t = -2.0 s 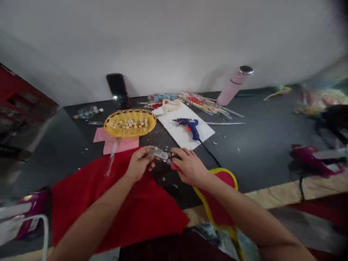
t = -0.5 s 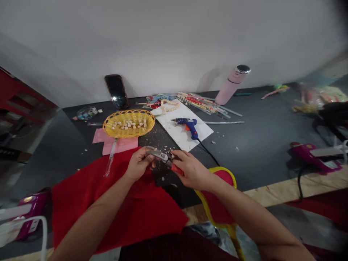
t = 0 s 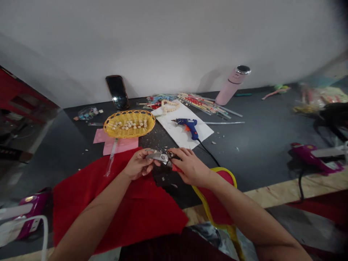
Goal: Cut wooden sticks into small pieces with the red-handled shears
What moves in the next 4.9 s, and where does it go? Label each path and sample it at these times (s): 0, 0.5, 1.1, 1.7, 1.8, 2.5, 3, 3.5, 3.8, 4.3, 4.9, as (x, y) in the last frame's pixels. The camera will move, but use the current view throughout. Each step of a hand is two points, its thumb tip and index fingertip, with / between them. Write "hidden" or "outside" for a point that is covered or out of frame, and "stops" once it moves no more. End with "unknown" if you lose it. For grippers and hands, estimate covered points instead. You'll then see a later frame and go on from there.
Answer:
left hand: (155, 159)/(154, 158) (155, 157)/(155, 155) (155, 157)/(155, 157) (150, 166)/(156, 159) (150, 165)/(155, 160) (155, 154)/(156, 154) (155, 155)/(157, 158) (156, 159)/(156, 158) (153, 162)/(156, 160) (155, 156)/(157, 157) (156, 154)/(158, 154)

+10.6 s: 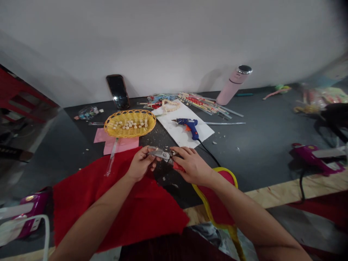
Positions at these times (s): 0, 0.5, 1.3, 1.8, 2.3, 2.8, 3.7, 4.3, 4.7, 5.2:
right hand: (179, 168)/(172, 161) (176, 169)/(168, 150) (179, 169)/(169, 152) (178, 171)/(168, 153) (179, 171)/(167, 152) (178, 167)/(169, 149) (178, 169)/(169, 149) (176, 170)/(168, 152) stops

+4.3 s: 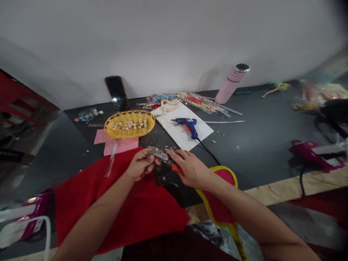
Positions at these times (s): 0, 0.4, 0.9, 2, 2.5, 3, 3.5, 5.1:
red-handled shears: (171, 162) (172, 162) (173, 161) (173, 161) (177, 157) (227, 136) (224, 142) (226, 142)
small wooden stick piece: hidden hidden hidden hidden (143, 145) (154, 148) (158, 153) (201, 200)
left hand: (156, 156)/(156, 155) (157, 156)/(157, 158) (156, 156)/(156, 158) (157, 156)/(157, 158) (146, 152)/(146, 150) (154, 152)/(155, 153) (158, 156)/(158, 157) (201, 201)/(203, 203)
right hand: (176, 170)/(167, 151) (176, 173)/(168, 152) (178, 174)/(168, 153) (178, 170)/(170, 150) (185, 168)/(178, 157) (226, 145)/(227, 139) (224, 146)/(224, 141) (215, 153)/(210, 152)

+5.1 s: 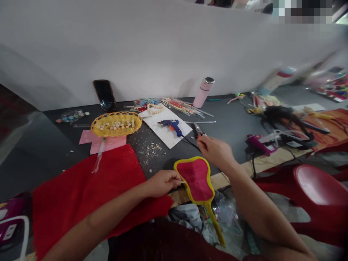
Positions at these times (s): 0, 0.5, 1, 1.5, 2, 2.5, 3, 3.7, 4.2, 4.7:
small wooden stick piece: (182, 183) (156, 150) (153, 149) (152, 149) (152, 151) (153, 151) (153, 151) (154, 153) (153, 151) (153, 149)
left hand: (182, 183)/(184, 185) (155, 152)/(157, 154) (148, 149)/(152, 149) (149, 150)/(152, 150) (149, 152)/(152, 153) (151, 153)/(152, 152) (151, 153)/(152, 153) (152, 155)/(153, 158) (151, 155)/(152, 157) (151, 152)/(153, 153)
right hand: (191, 142)/(188, 143) (158, 143)/(155, 145) (156, 148)/(155, 156) (155, 149)/(155, 157) (155, 151)/(155, 158) (154, 150)/(157, 158) (156, 149)/(154, 157) (154, 151)/(158, 160) (155, 150)/(157, 159) (155, 146)/(157, 158)

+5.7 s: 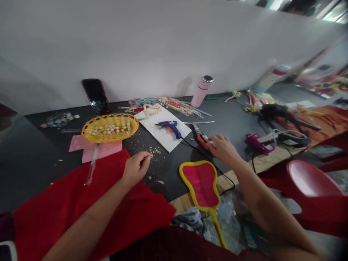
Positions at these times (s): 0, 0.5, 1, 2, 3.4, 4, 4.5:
red-handled shears: (202, 141) (209, 137) (195, 141) (156, 152) (158, 157) stops
small wooden stick piece: (151, 155) (149, 153) (145, 149) (136, 147) hidden hidden hidden
left hand: (149, 158)/(151, 156) (147, 156)/(149, 155) (143, 152)/(146, 151) (139, 147)/(139, 148) (141, 152)/(137, 155) (141, 151)/(138, 155) (140, 154)/(138, 158)

